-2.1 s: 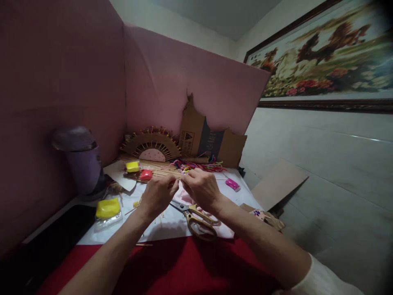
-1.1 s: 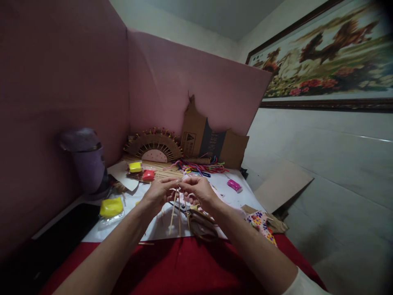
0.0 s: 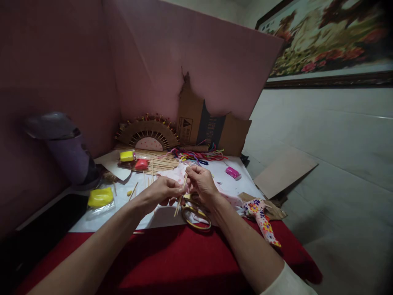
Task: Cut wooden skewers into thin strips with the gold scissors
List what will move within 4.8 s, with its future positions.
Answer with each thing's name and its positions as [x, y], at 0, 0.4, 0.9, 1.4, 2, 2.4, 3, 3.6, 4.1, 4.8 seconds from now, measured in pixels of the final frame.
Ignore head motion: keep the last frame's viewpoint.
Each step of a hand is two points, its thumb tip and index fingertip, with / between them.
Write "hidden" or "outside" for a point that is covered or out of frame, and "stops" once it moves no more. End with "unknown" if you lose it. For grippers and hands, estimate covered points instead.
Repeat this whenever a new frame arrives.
small bunch of wooden skewers: [181, 195] [180, 195] [182, 194] [181, 195] [184, 183] [157, 159] [134, 156] [151, 165] [158, 172] [162, 172]
left hand: [188, 188]/[184, 200] [187, 190]/[184, 199] [186, 192]/[187, 199] [188, 192]/[183, 201] [186, 189]/[181, 196] [164, 161]/[160, 167] [140, 162]/[139, 168] [151, 169]/[150, 174] [162, 177]/[163, 179] [165, 184]/[167, 178]
right hand: [187, 168]/[188, 174] [186, 168]/[187, 174] [189, 166]/[190, 172] [189, 168]/[190, 174] [191, 166]/[193, 173] [177, 171]/[180, 175] [151, 175]/[153, 176] [153, 168]/[158, 173] [159, 177]/[163, 184] [160, 179]/[163, 183]

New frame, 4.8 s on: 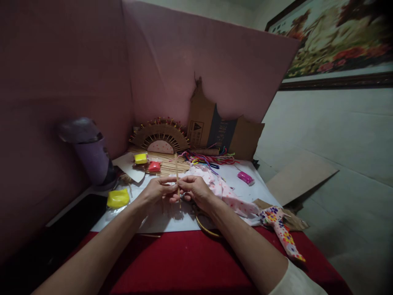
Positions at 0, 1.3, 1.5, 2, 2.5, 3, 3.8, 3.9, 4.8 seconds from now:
gold-handled scissors: [200, 216] [200, 216] [200, 216] [200, 216] [200, 216] [198, 209] [210, 199] [207, 199] [199, 197]
small bunch of wooden skewers: [177, 175] [175, 181] [175, 180] [175, 180] [178, 181] [172, 181] [169, 172] [170, 175] [171, 178]
left hand: [180, 187]/[182, 181] [177, 173]/[179, 171] [178, 169]/[179, 173] [177, 168]/[179, 170] [182, 172]/[181, 173] [175, 167]/[173, 171] [172, 171]/[170, 178] [174, 172]/[172, 180] [177, 178]/[174, 185]
right hand: [177, 182]/[178, 186] [179, 194]/[176, 196] [178, 193]/[177, 196] [175, 193]/[176, 196] [177, 193]/[178, 195] [210, 215]/[202, 207] [202, 208]/[203, 199] [197, 212]/[202, 200] [187, 211]/[194, 198]

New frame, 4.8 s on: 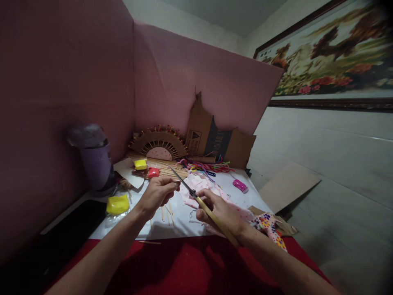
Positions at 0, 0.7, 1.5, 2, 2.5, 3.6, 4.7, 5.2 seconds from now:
gold-handled scissors: [201, 202] [201, 206] [200, 208] [193, 203] [195, 215] stops
small bunch of wooden skewers: [174, 184] [174, 184] [176, 188] [165, 188] [165, 188] [158, 197] [157, 199] [165, 193]
left hand: [181, 184]/[178, 191] [180, 185]/[178, 193] [181, 189]/[178, 195] [171, 184]/[168, 193] [178, 181]/[175, 192] [181, 192]/[177, 201] [179, 189]/[174, 196] [183, 186]/[178, 196]
right hand: [192, 215]/[196, 203] [188, 216]/[195, 207] [186, 219]/[196, 208] [184, 206]/[190, 205] [198, 203]/[193, 193] [192, 191]/[194, 195] [185, 190]/[189, 193] [187, 185]/[189, 190]

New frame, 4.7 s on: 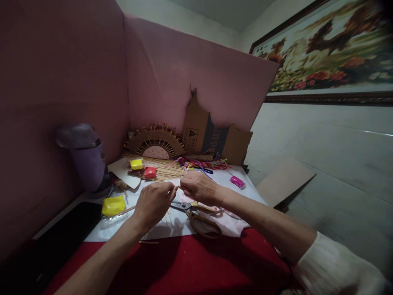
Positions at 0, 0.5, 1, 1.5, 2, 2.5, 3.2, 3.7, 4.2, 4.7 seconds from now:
small bunch of wooden skewers: [154, 199] [161, 192] [161, 205] [179, 188] [184, 201] [190, 192] [186, 198] [194, 189] [180, 201] [189, 195]
single wooden skewer: hidden hidden hidden hidden [145, 202] [172, 192] [184, 203] [149, 195] hidden hidden
left hand: [175, 188]/[171, 196] [179, 185]/[175, 195] [170, 174]/[169, 181] [164, 168]/[165, 169] [150, 192]/[145, 195] [174, 177]/[169, 182] [187, 201]/[184, 202] [158, 184]/[157, 187] unknown
right hand: [182, 189]/[185, 192] [184, 183]/[185, 189] [183, 195]/[184, 198] [174, 193]/[177, 200] [179, 206]/[182, 214] [185, 199]/[183, 204] [181, 203]/[182, 215] [190, 194]/[191, 205] [183, 207]/[186, 214] [192, 198]/[194, 208]

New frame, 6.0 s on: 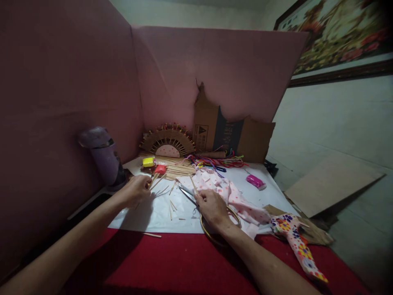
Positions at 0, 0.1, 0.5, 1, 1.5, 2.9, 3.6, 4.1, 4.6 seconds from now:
small bunch of wooden skewers: [196, 191] [196, 191] [196, 191] [195, 190] [196, 189] [196, 189] [196, 190] [196, 190] [200, 181]
bundle of cut wooden skewers: [153, 183] [152, 180] [153, 189] [157, 192] [149, 192] [151, 182] [151, 185] [151, 182] [158, 178]
left hand: [148, 192]/[149, 192] [145, 192]/[147, 192] [150, 191]/[150, 193] [176, 189]/[176, 192] [152, 188]/[156, 186] [159, 189]/[156, 193] [160, 197]/[157, 198] [162, 197]/[161, 197] [169, 186]/[168, 193]
right hand: [196, 193]/[199, 204] [196, 194]/[199, 204] [196, 194]/[199, 204] [196, 193]/[198, 203] [197, 194]/[198, 203] [196, 193]/[198, 203] [196, 194]/[198, 202] [196, 192]/[197, 202] [199, 183]/[198, 193]

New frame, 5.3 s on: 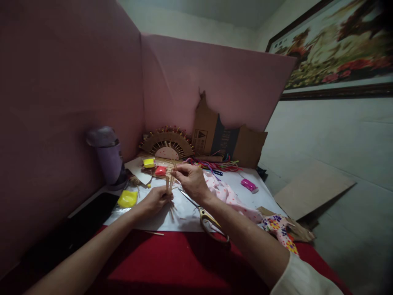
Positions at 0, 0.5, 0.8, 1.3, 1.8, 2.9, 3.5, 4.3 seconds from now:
small bunch of wooden skewers: [177, 171] [202, 150] [202, 160] [197, 166] [186, 183] [182, 190] [185, 188] [187, 191]
bundle of cut wooden skewers: [170, 184] [166, 185] [163, 188] [166, 192] [165, 191] [161, 186] stops
left hand: [172, 196]/[170, 201] [172, 195]/[170, 200] [174, 194]/[172, 202] [176, 198]/[175, 206] [171, 200]/[170, 208] [170, 186]/[167, 197] [172, 187]/[173, 195] [171, 185]/[169, 192]
right hand: [174, 171]/[172, 176] [196, 151]/[197, 156] [196, 158]/[199, 164] [190, 165]/[193, 173] [200, 180]/[192, 174] [179, 198]/[179, 202] [182, 196]/[180, 200] [181, 194]/[181, 203]

